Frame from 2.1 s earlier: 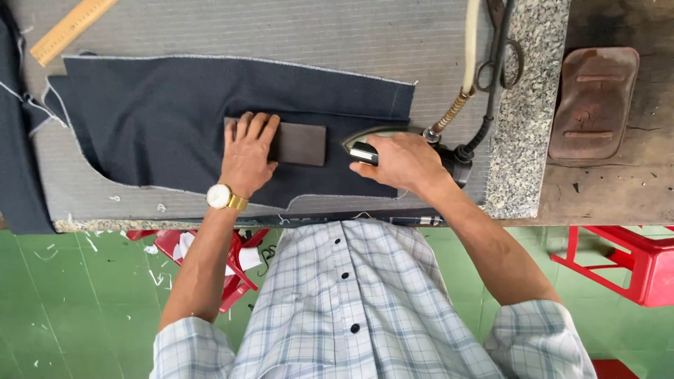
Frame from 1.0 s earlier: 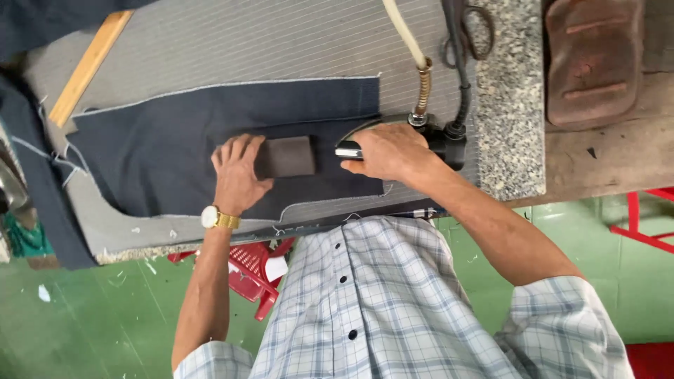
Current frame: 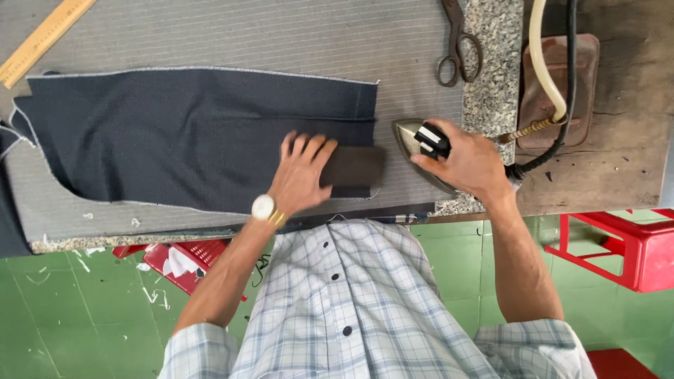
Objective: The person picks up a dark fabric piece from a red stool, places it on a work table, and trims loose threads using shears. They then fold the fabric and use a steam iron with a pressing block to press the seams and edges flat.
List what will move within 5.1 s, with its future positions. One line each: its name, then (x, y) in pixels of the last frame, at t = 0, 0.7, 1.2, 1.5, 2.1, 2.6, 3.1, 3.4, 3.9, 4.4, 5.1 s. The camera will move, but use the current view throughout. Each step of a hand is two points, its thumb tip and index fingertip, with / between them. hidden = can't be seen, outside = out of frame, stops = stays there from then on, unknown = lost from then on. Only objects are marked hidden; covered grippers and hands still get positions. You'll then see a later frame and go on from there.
steam iron with black handle: (448, 157) (437, 132) (406, 131) (398, 125) (352, 116) (328, 113) (297, 106) (269, 108) (251, 111) (363, 118) (384, 121)
dark rectangular pressing block: (337, 165) (328, 194) (328, 194) (328, 194) (328, 194) (328, 194) (328, 194) (328, 194) (320, 194) (226, 132) (267, 116)
left hand: (327, 186)/(334, 144) (354, 138)/(353, 85) (354, 144)/(352, 86) (306, 134)/(293, 82) (291, 143)/(272, 86) (263, 149)/(246, 88) (224, 130)/(189, 91) (295, 214)/(287, 180) (311, 217)/(309, 173) (225, 159)/(210, 109) (259, 142)/(260, 92)
right hand: (415, 157)/(427, 126) (395, 129)/(400, 100) (360, 139)/(365, 112) (359, 137)/(358, 115) (303, 135)/(302, 114) (277, 129)/(277, 110) (242, 128)/(248, 109) (213, 130)/(222, 115) (199, 133)/(213, 121) (313, 134)/(327, 126) (334, 133)/(349, 128)

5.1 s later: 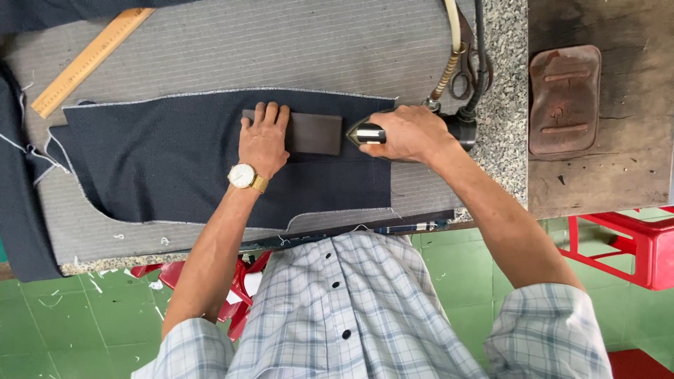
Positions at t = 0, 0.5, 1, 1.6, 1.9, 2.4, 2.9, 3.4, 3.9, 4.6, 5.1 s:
steam iron with black handle: (409, 133) (412, 132) (490, 159) (595, 105) (597, 101) (598, 108) stops
dark rectangular pressing block: (292, 132) (294, 131) (346, 135) (349, 137) (349, 138) (351, 136) (268, 84) (143, 66) stops
dark fabric piece with white stitched edges: (226, 158) (226, 158) (226, 158) (226, 158) (226, 158) (226, 158) (226, 158) (226, 160) (239, 142) (250, 121) (253, 137)
left hand: (285, 157)/(286, 110) (287, 155)/(287, 110) (334, 157)/(342, 115) (334, 156)/(342, 113) (334, 156)/(343, 112) (334, 156)/(340, 114) (256, 111)/(255, 71) (197, 113)/(195, 79) (134, 123)/(128, 110) (159, 207)/(153, 201) (268, 180)/(254, 159)
right hand: (364, 146)/(377, 141) (372, 147)/(379, 138) (457, 158)/(471, 154) (608, 57)/(618, 92) (613, 59)/(642, 52) (437, 76)/(470, 47) (380, 100)/(380, 82) (361, 112)/(362, 101) (394, 77)/(383, 71) (380, 146)/(379, 140) (310, 193)/(304, 169)

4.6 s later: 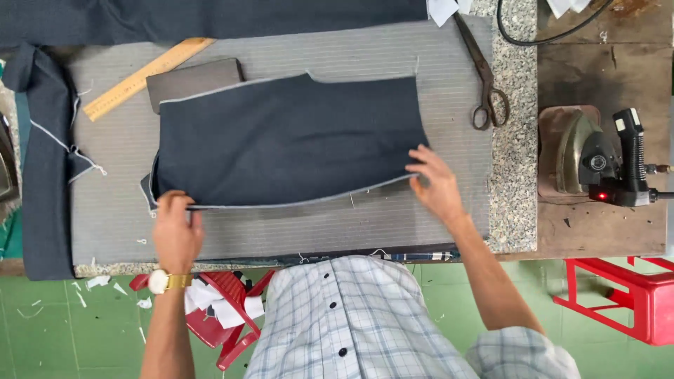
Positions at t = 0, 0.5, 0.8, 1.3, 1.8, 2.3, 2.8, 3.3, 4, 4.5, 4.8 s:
steam iron with black handle: (602, 159) (602, 159) (602, 159) (602, 159) (601, 162) (523, 196) (343, 212) (421, 207) (409, 205) (414, 194) (409, 187)
dark fabric piece with white stitched edges: (284, 142) (282, 156) stops
left hand: (194, 212)/(190, 205) (300, 195)/(291, 174) (337, 197)/(329, 167) (377, 212)/(377, 184) (344, 234)/(336, 204) (304, 215)/(284, 191) (275, 199)/(266, 179) (301, 181)/(295, 157) (372, 159)/(392, 144) stops
right hand: (408, 173)/(407, 168) (338, 211)/(335, 188) (391, 185)/(400, 159) (606, 149)/(653, 127) (611, 138)/(620, 142) (495, 188)/(510, 171) (310, 244)/(314, 227) (388, 226)/(394, 213) (376, 227)/(378, 205) (385, 220)/(383, 196) (377, 207)/(377, 185)

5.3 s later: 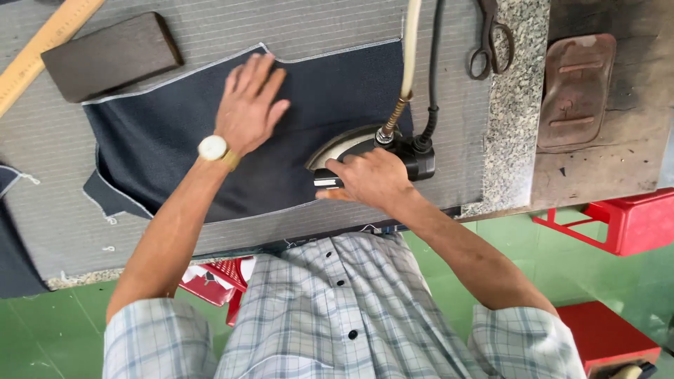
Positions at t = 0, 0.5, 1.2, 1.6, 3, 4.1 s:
steam iron with black handle: (371, 161) (358, 161) (364, 148) (357, 135) (488, 153) (484, 153)
dark rectangular pressing block: (112, 57) (113, 53) (59, 32) (120, 109) (377, 131) (375, 186)
left hand: (287, 100)/(281, 69) (121, 69)/(100, 32) (82, 80)/(17, 9) (142, 170)/(90, 111) (369, 159)/(386, 134) (374, 212)/(377, 187)
right hand: (318, 198)/(339, 165) (310, 197)/(331, 173) (315, 182)/(334, 158) (309, 172)/(323, 143) (455, 142)/(479, 136) (452, 146)/(469, 130)

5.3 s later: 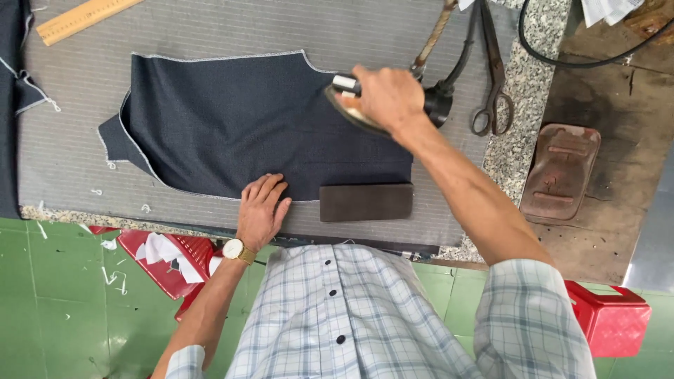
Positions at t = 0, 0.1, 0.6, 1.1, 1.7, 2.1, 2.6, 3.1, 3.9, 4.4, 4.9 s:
steam iron with black handle: (385, 103) (395, 88) (409, 111) (328, 152) (328, 65) (407, 101) (463, 172) (436, 196) (377, 173) (374, 149) (360, 138)
dark rectangular pressing block: (365, 202) (365, 202) (365, 202) (365, 202) (365, 202) (365, 202) (367, 200) (262, 200) (256, 189) (256, 189) (257, 194)
left hand: (290, 199)/(286, 184) (288, 199)/(285, 184) (283, 206)/(283, 186) (261, 194)/(260, 181) (254, 193)/(256, 180) (257, 195)/(259, 182) (348, 227)/(362, 195) (245, 222)/(256, 197) (367, 110)/(396, 90) (358, 79)/(375, 46) (265, 231)/(270, 190)
right hand: (341, 104)/(362, 85) (345, 76)/(377, 64) (375, 112)/(390, 95) (285, 177)/(289, 154) (288, 40)/(316, 28) (376, 73)/(405, 60) (448, 147)/(471, 143) (414, 200)/(427, 181) (335, 185)/(349, 160) (329, 163)/(345, 138) (306, 151)/(318, 132)

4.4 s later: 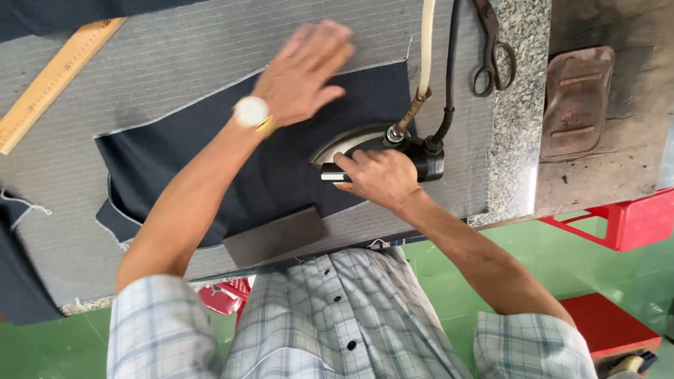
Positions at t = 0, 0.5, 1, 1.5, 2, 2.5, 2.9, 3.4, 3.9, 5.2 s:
steam iron with black handle: (379, 157) (362, 153) (353, 154) (437, 135) (513, 165) (598, 109) stops
dark rectangular pressing block: (275, 238) (278, 241) (280, 241) (356, 197) (397, 151) (393, 155) (394, 155) (384, 158) (354, 68) (295, 18)
left hand: (343, 97)/(351, 53) (297, 270)/(288, 231) (278, 259)/(281, 229) (344, 213)/(355, 193) (380, 171)/(396, 148) (378, 174)/(393, 149) (376, 175)/(391, 151) (372, 175)/(385, 150) (350, 97)/(364, 66) (250, 213)/(235, 202)
right hand: (339, 188)/(348, 164) (314, 193)/(318, 167) (314, 187)/(316, 165) (396, 136)/(414, 119) (498, 148)/(520, 146) (609, 62)/(626, 83) (633, 61)/(648, 74) (525, 150)/(524, 144) (461, 192)/(460, 185) (381, 197)/(375, 191)

